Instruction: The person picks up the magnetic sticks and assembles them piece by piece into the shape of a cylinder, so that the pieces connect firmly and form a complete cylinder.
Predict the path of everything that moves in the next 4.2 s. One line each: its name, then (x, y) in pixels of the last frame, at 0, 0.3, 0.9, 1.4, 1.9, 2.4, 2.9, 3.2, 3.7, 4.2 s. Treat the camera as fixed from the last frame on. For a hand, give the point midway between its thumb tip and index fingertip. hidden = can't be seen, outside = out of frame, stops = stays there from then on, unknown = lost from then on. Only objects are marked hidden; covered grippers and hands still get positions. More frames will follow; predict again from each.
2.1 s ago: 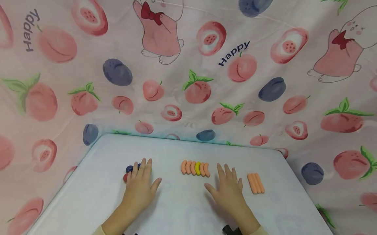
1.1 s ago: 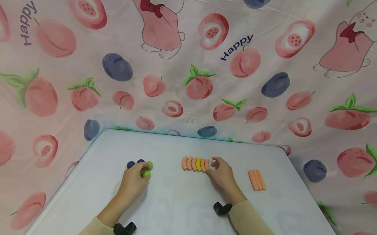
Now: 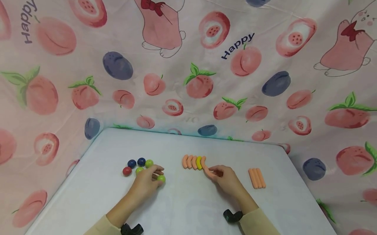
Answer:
green magnetic ball: (161, 179) (168, 182) (178, 184) (180, 187) (180, 188) (182, 192) stops
curved peach magnetic stick: (209, 173) (201, 185) (190, 193) (190, 193) (192, 194) stops
curved peach magnetic stick: (184, 161) (184, 161) (184, 161) (184, 161) (184, 161) (184, 161) (184, 161) (185, 161) (177, 164) (174, 168)
left hand: (165, 176) (171, 179) (181, 182) (183, 184) (184, 187) (187, 190) (182, 163) (184, 162) (178, 168) (179, 169)
right hand: (211, 173) (204, 184) (193, 192) (193, 192) (196, 193) (198, 191) stops

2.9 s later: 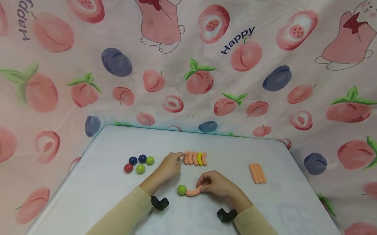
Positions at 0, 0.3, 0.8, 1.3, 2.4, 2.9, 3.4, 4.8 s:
curved peach magnetic stick: (194, 192) (194, 192) (194, 192) (195, 191) (197, 189) (197, 187) (196, 183) (192, 177)
curved peach magnetic stick: (186, 158) (185, 158) (177, 161) (175, 165) (175, 182) (176, 185) (175, 186) (176, 194)
left hand: (183, 160) (185, 159) (179, 165) (180, 166) (179, 174) (177, 178) (176, 180) (159, 165)
right hand: (199, 188) (200, 187) (200, 187) (200, 187) (200, 184) (200, 179) (198, 176) (191, 171)

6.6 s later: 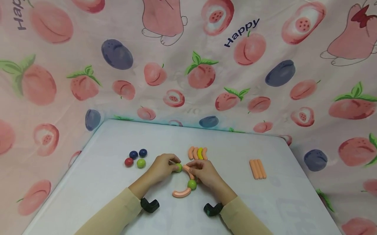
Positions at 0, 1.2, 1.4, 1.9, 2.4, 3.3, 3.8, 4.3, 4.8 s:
green magnetic ball: (192, 185) (193, 183) (193, 182) (195, 178) stops
green magnetic ball: (178, 168) (179, 167) (179, 167) (181, 162) stops
green magnetic ball: (141, 163) (141, 163) (141, 163) (141, 163) (141, 163) (139, 161) (155, 172) (172, 183) (173, 180)
curved peach magnetic stick: (190, 172) (190, 171) (190, 171) (191, 166) stops
curved peach magnetic stick: (182, 194) (184, 193) (184, 192) (185, 187) stops
left hand: (181, 165) (181, 166) (181, 165) (183, 161) (177, 159) (144, 159) (159, 170) (176, 181) (178, 179)
right hand: (188, 168) (190, 167) (192, 167) (192, 179) (191, 185) stops

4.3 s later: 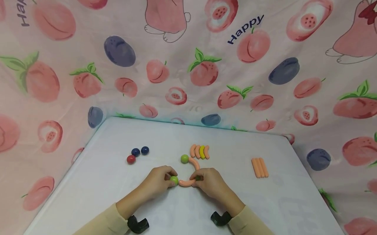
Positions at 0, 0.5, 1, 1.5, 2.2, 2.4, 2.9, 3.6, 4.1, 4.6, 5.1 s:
green magnetic ball: (199, 177) (198, 177) (197, 175) (196, 177) (190, 185) (191, 185) (186, 185) (182, 187) (180, 192) stops
green magnetic ball: (184, 159) (184, 159) (184, 158) (186, 159) (189, 164) (189, 164) (190, 164) (194, 169) (196, 175) stops
green magnetic ball: (174, 181) (175, 179) (175, 178) (174, 178) (172, 172) (172, 172) (172, 166) (175, 166) (177, 169) stops
curved peach magnetic stick: (195, 163) (195, 164) (194, 163) (195, 165) (195, 173) (195, 173) (193, 175) (193, 181) (192, 188) stops
curved peach magnetic stick: (187, 183) (187, 184) (186, 183) (185, 184) (178, 184) (178, 184) (175, 181) stops
curved peach magnetic stick: (206, 152) (206, 152) (206, 152) (206, 152) (206, 152) (206, 152) (206, 152) (206, 151) (208, 152) (203, 154) (193, 162)
left hand: (178, 179) (180, 177) (179, 176) (177, 176) (174, 171) (175, 171) (174, 166) (178, 166) (179, 168) stops
right hand: (192, 182) (191, 182) (199, 166) (197, 166) (196, 172) (196, 172) (199, 171) (207, 151) (209, 152) (206, 155) (198, 161)

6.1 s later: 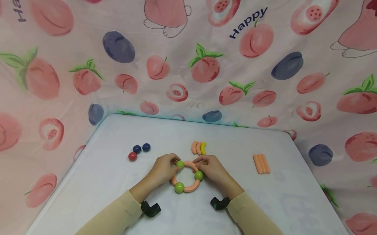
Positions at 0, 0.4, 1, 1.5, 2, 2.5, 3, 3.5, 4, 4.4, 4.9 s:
green magnetic ball: (180, 164) (180, 164) (180, 165) (182, 163) (185, 161) stops
curved peach magnetic stick: (174, 178) (174, 178) (174, 177) (175, 174) (176, 169) (177, 169) (177, 169) (177, 169) (177, 169) (178, 171) (179, 172)
straight peach magnetic stick: (257, 164) (257, 164) (257, 164) (257, 164) (257, 164) (257, 164) (257, 162) (243, 166) (222, 163) (201, 159) (191, 154)
right hand: (196, 163) (196, 163) (195, 164) (210, 163) (239, 161) (255, 157) (255, 158) (242, 164) (221, 160) (202, 156) (191, 151)

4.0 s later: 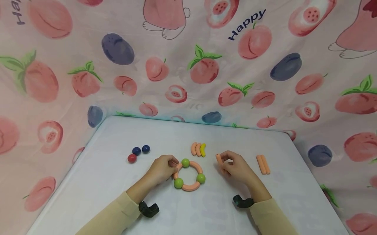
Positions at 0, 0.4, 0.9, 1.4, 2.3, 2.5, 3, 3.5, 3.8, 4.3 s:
green magnetic ball: (178, 183) (180, 185) (183, 186) (183, 186) (184, 188) (185, 187) (186, 187) (190, 185) (193, 185) (193, 184)
green magnetic ball: (201, 178) (202, 178) (204, 178) (204, 178) (203, 176) (201, 173) (199, 169) (197, 165) stops
green magnetic ball: (186, 163) (186, 164) (187, 165) (187, 165) (184, 166) (182, 166) (179, 167) (177, 168) stops
curved peach magnetic stick: (191, 187) (194, 188) (196, 188) (197, 188) (197, 187) (197, 185) (198, 182) (199, 177) (201, 174) (200, 174)
curved peach magnetic stick: (177, 170) (177, 173) (179, 174) (179, 175) (178, 176) (177, 177) (176, 179) (179, 181) stops
curved peach magnetic stick: (197, 166) (196, 166) (198, 167) (197, 167) (196, 165) (194, 164) (189, 163) (186, 161) stops
straight peach magnetic stick: (222, 164) (201, 160) (190, 155) (188, 155) (185, 156) (182, 156) (178, 157) (176, 160) (178, 161) (175, 160)
straight peach magnetic stick: (262, 165) (262, 165) (262, 165) (262, 165) (262, 165) (262, 165) (260, 163) (249, 165) (235, 161) (209, 154)
left hand: (179, 167) (180, 169) (182, 171) (184, 163) (187, 163) (185, 163) (182, 164) (181, 166) stops
right hand: (221, 161) (202, 158) (191, 153) (189, 154) (225, 157) (236, 157) (261, 160) (250, 166) (235, 160) (207, 153)

